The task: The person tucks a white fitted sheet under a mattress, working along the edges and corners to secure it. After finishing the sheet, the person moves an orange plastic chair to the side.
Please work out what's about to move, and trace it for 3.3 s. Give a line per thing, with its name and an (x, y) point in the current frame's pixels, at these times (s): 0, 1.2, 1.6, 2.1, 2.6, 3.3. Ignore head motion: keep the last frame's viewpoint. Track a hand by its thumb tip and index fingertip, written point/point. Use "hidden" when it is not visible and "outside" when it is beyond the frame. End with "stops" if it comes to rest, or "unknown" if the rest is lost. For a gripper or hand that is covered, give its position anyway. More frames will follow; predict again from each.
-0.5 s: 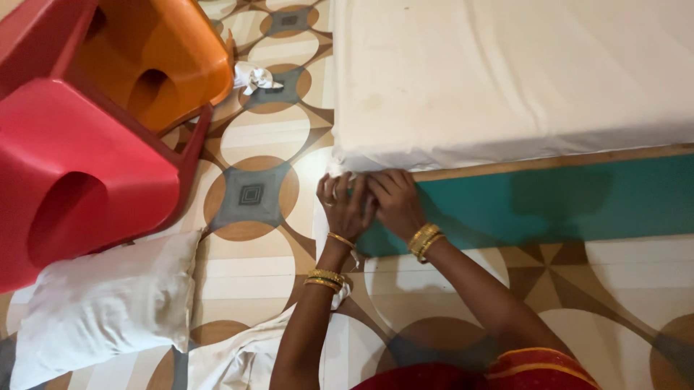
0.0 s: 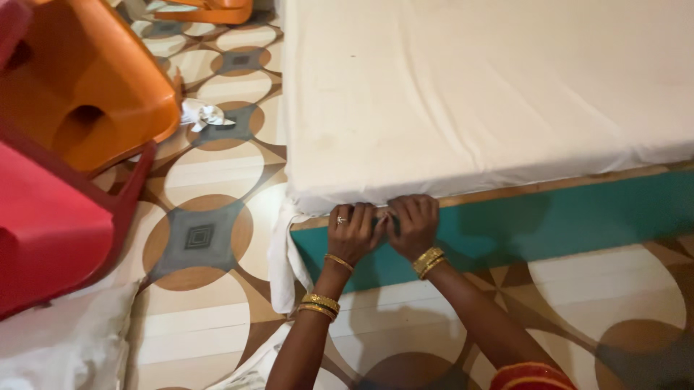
white fitted sheet: (483, 92) (498, 100) (487, 83) (439, 95) stops
left hand: (385, 213)/(368, 204) (380, 181)/(372, 161) (353, 146)/(334, 128) (361, 184)/(346, 153) (323, 171)/(299, 156) (307, 200)/(289, 204)
right hand: (388, 214)/(392, 200) (385, 182)/(384, 162) (362, 156)/(353, 139) (365, 193)/(362, 164) (326, 157)/(327, 131) (346, 171)/(360, 148)

